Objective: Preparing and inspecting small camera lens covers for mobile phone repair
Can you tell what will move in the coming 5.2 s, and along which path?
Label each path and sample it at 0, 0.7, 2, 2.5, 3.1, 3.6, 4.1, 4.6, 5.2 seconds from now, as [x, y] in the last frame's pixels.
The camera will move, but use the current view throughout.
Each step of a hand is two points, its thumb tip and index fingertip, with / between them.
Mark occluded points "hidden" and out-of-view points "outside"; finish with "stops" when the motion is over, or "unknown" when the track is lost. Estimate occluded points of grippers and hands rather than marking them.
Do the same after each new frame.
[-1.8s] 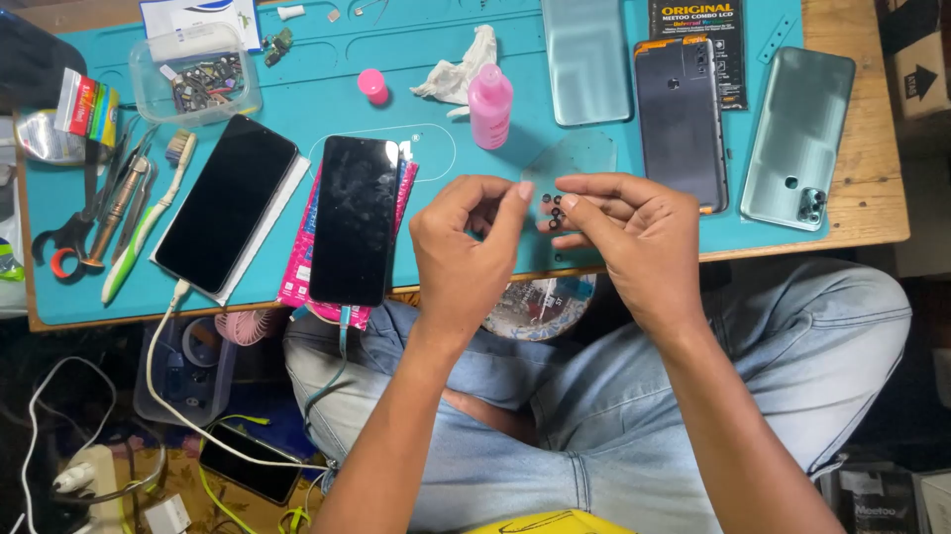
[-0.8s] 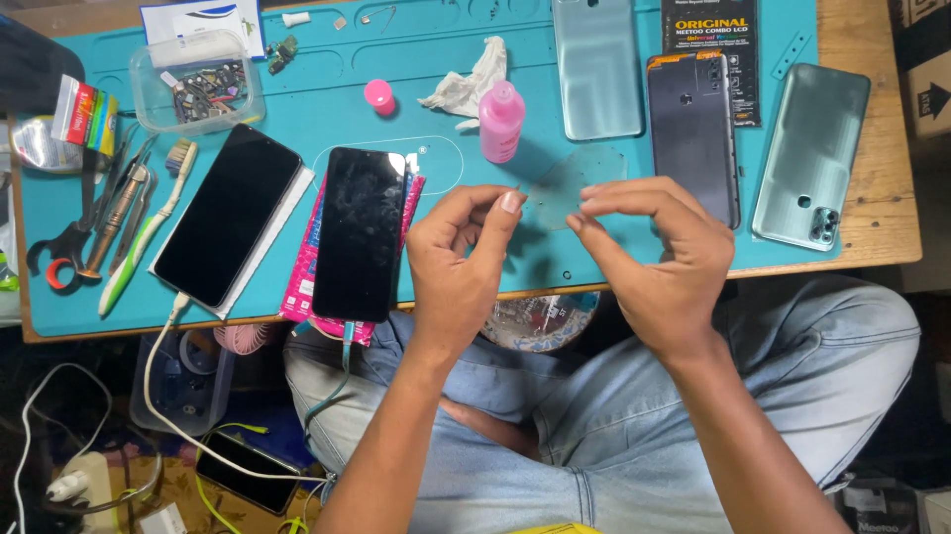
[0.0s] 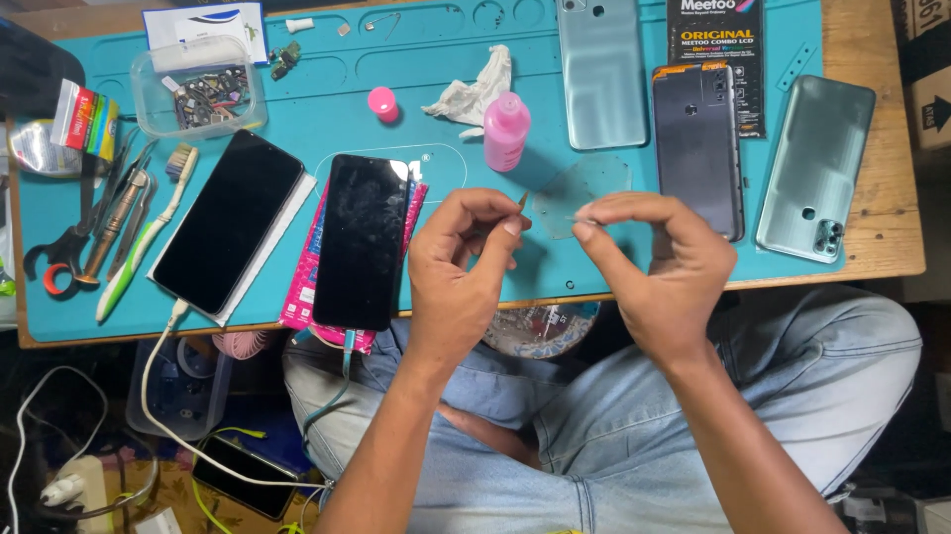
clear camera lens cover with black rings: [585, 221] [567, 221] [563, 224] [563, 224] [562, 226] [559, 224] [556, 221] [548, 229] [547, 226]
thin metal blade: [522, 203] [543, 214] [543, 222] [543, 221] [542, 220] [541, 222] [543, 217] [509, 197] [505, 186]
left hand: [513, 221]/[517, 218] [528, 219]/[535, 215] [527, 226]/[537, 221] [527, 225]/[535, 223] [526, 227]/[535, 221] [527, 226]/[535, 222] [527, 222]/[535, 217] [523, 222]/[529, 212] [499, 209]/[516, 192]
right hand: [580, 218]/[599, 219] [568, 206]/[563, 207] [565, 212]/[560, 211] [565, 211]/[560, 212] [564, 213]/[559, 214] [565, 214]/[559, 213] [567, 213]/[565, 207] [559, 217]/[561, 218] [563, 217]/[561, 215]

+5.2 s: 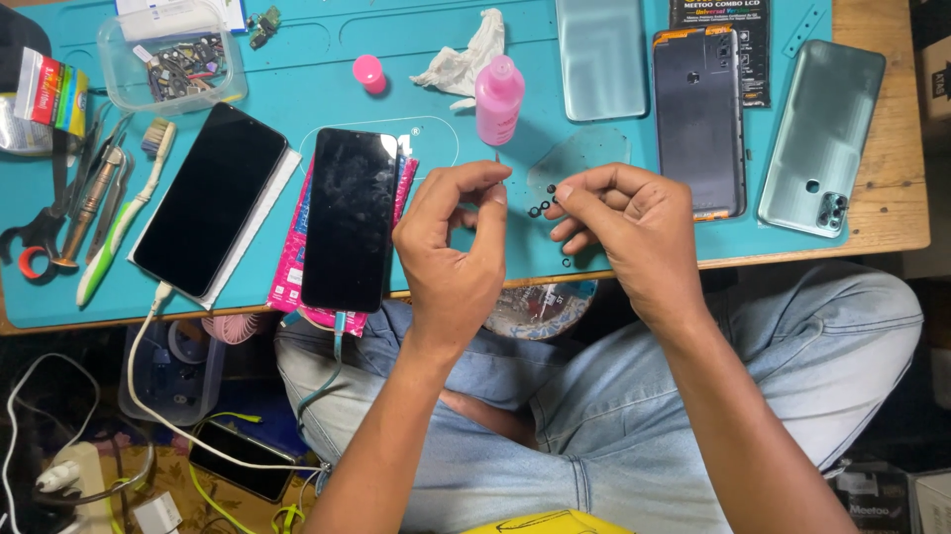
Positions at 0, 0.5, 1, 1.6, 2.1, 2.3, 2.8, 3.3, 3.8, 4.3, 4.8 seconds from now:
clear camera lens cover with black rings: [542, 202] [542, 188] [544, 179] [543, 175] [543, 176] [543, 176] [542, 176] [543, 177] [545, 187] stops
thin metal blade: [498, 159] [528, 184] [547, 194] [545, 191] [544, 191] [544, 192] [543, 194] stops
left hand: [492, 183]/[509, 165] [508, 192]/[523, 179] [534, 204]/[541, 199] [531, 203]/[541, 196] [533, 204]/[541, 194] [533, 205]/[542, 195] [532, 206]/[542, 199] [530, 205]/[540, 198] [518, 198]/[531, 193] stops

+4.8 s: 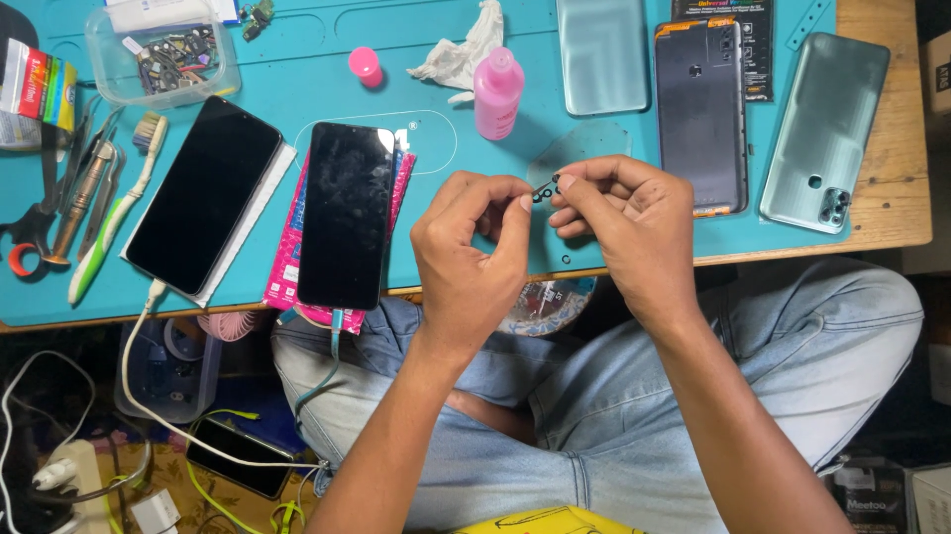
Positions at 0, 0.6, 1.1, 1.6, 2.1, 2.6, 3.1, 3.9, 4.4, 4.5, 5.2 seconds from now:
left hand: [517, 194]/[531, 191] [505, 183]/[517, 179] [527, 194]/[516, 173] [526, 188]/[520, 176] [521, 189]/[519, 177] [525, 187]/[521, 177] [529, 185]/[517, 174] [539, 182]/[517, 167] [524, 179]/[526, 175] [521, 178]/[528, 177] [537, 184]/[522, 179]
right hand: [563, 179]/[558, 178] [563, 180]/[558, 179] [558, 189]/[559, 182] [549, 191]/[551, 183] [548, 192]/[551, 183] [552, 191]/[552, 184] [551, 189]/[551, 181] [551, 187]/[552, 182] [562, 179]/[562, 176] [559, 189]/[558, 185] [556, 190]/[557, 179]

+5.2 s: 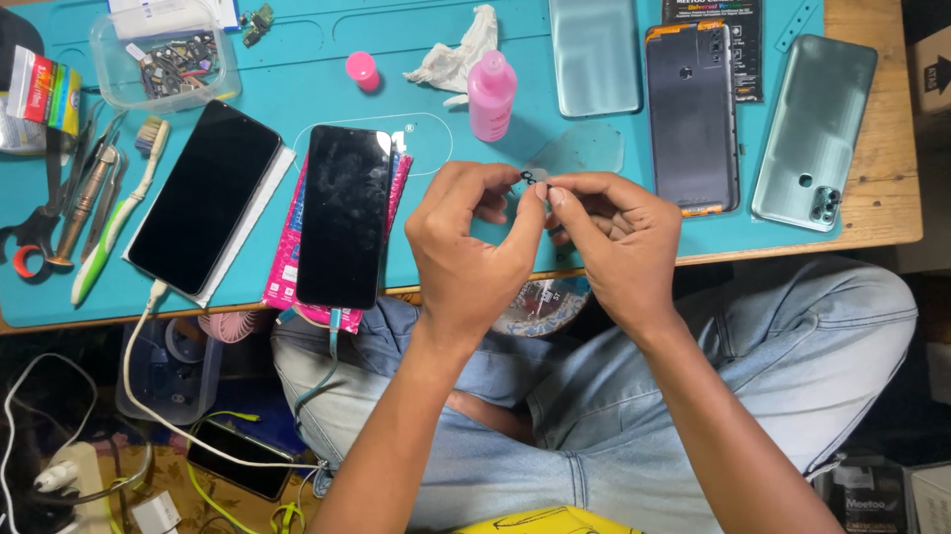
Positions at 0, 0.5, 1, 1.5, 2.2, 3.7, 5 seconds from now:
clear camera lens cover with black rings: [535, 178] [533, 176] [531, 176] [530, 174] [541, 173] [589, 218] [559, 180]
thin metal blade: hidden hidden hidden hidden [496, 156] [495, 161] [531, 188]
left hand: [531, 184]/[516, 179] [524, 183]/[520, 181] [524, 182]/[520, 184] [523, 184]/[521, 181] [491, 175]/[506, 170] [497, 189]/[503, 181] [515, 192]/[528, 183]
right hand: [551, 190]/[551, 179] [546, 190]/[547, 181] [546, 193]/[545, 186] [545, 193]/[545, 186] [556, 185]/[555, 181] [595, 206]/[598, 226] [560, 174]/[560, 163]

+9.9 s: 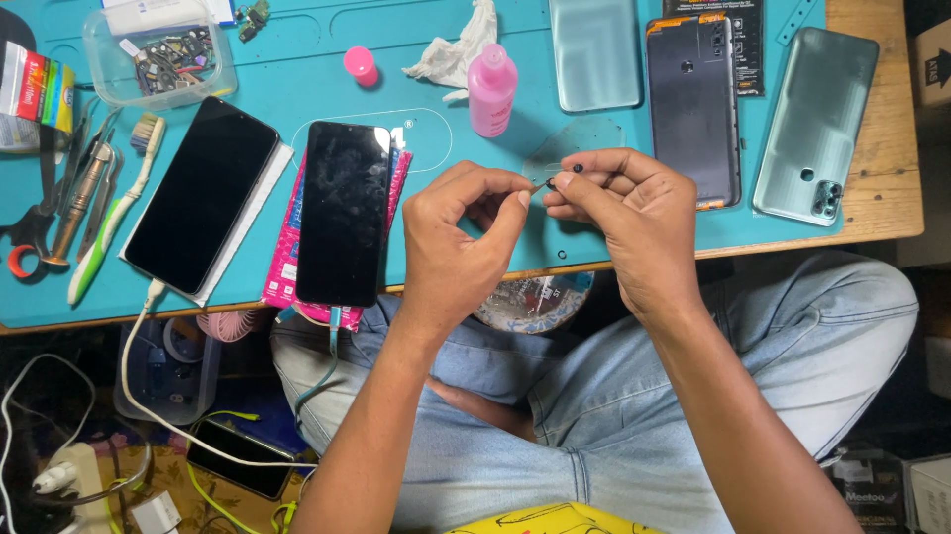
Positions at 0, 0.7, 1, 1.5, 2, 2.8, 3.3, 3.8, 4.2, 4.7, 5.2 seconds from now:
right hand: [559, 176]/[566, 165] [557, 175]/[564, 165] [557, 177]/[566, 165] [556, 176]/[565, 165] [558, 176]/[564, 158] [549, 186]/[561, 162] stops

